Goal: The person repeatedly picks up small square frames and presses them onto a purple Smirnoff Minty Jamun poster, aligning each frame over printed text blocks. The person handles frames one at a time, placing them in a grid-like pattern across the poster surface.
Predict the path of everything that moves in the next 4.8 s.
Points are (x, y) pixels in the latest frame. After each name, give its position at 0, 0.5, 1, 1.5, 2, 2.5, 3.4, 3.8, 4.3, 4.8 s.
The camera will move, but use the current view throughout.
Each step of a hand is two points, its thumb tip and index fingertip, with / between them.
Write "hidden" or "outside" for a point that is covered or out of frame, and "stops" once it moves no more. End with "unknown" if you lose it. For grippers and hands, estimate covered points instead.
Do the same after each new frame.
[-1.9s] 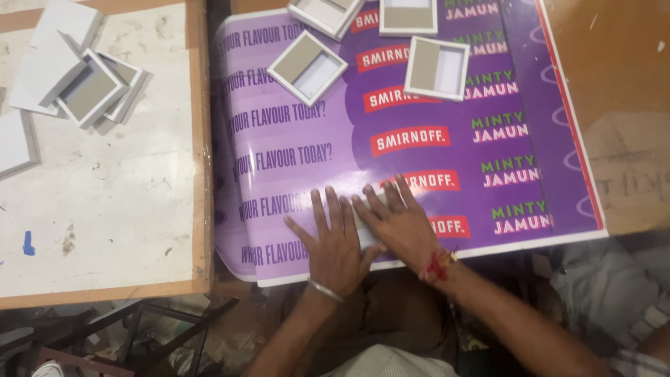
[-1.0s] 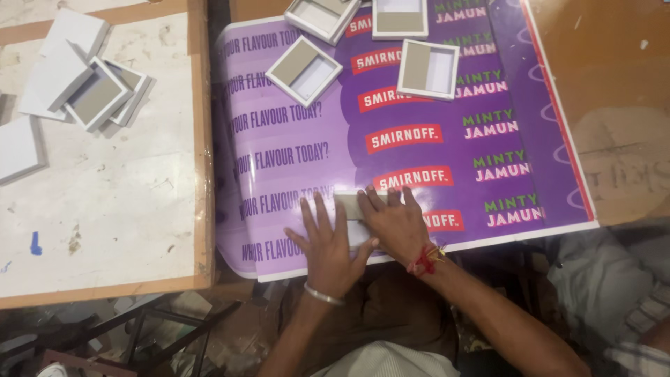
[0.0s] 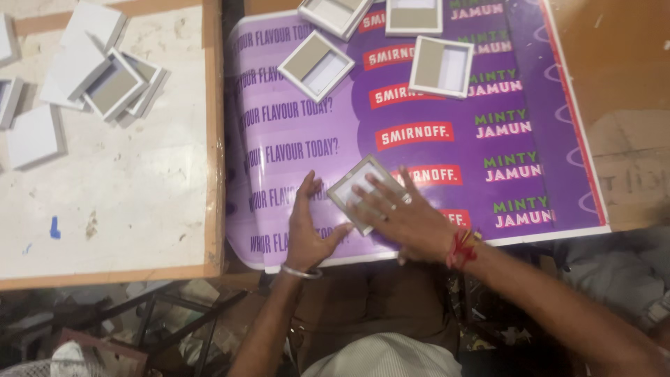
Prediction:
square white and grey cardboard frame: (367, 195) (364, 195) (368, 197) (348, 204) (349, 214) (343, 215) (346, 206) (362, 205) (371, 224) (367, 217)
left hand: (353, 226)/(311, 176) (379, 243)/(339, 180) (388, 246)/(351, 186) (372, 233)/(322, 190) (362, 253)/(317, 173) (345, 244)/(344, 185) (364, 245)/(323, 222) (338, 225)/(325, 205) (350, 205)/(368, 171) (392, 234)/(364, 185)
right hand: (398, 260)/(345, 202) (393, 219)/(341, 176) (383, 213)/(338, 184) (349, 225)/(351, 183) (381, 247)/(345, 168) (374, 227)/(339, 187) (363, 242)/(362, 195) (364, 278)/(363, 235) (398, 256)/(364, 190) (391, 237)/(363, 195)

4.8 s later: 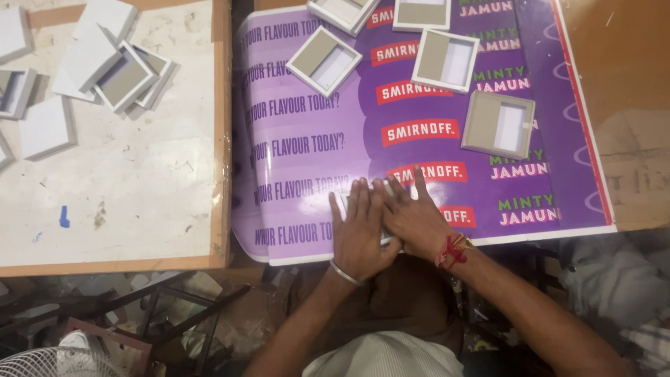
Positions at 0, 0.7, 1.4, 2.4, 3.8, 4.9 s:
square white and grey cardboard frame: (372, 215) (394, 232) (321, 25) stops
square white and grey cardboard frame: (498, 125) (498, 125) (421, 194) (415, 217) (405, 210) (400, 236)
left hand: (397, 234)/(370, 184) (383, 263)/(393, 196) (390, 224)/(375, 183) (429, 234)/(391, 189) (394, 235)/(350, 184) (424, 267)/(370, 215)
right hand: (396, 236)/(369, 194) (403, 270)/(404, 216) (407, 243)/(398, 216) (418, 241)/(388, 186) (440, 211)/(394, 180) (393, 227)/(380, 198)

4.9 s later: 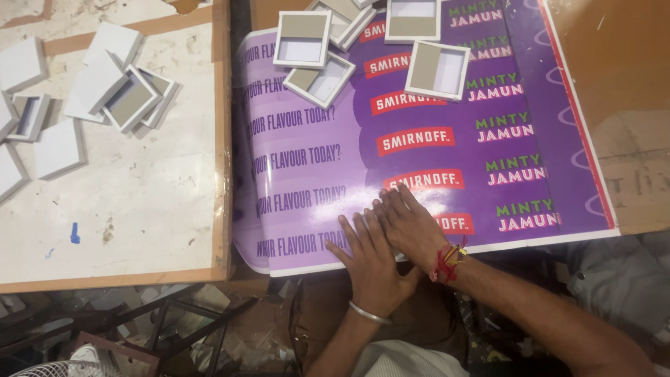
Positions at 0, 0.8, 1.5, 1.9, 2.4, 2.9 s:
square white and grey cardboard frame: (389, 232) (388, 245) (382, 231) (375, 190) (386, 192) (383, 185)
left hand: (422, 266)/(366, 216) (401, 286)/(358, 212) (412, 273)/(361, 216) (378, 250)/(354, 229) (376, 235)/(389, 152) (382, 221)/(397, 144)
right hand: (391, 229)/(377, 200) (410, 270)/(362, 215) (381, 270)/(373, 203) (382, 247)/(395, 207) (398, 235)/(392, 161) (386, 221)/(387, 159)

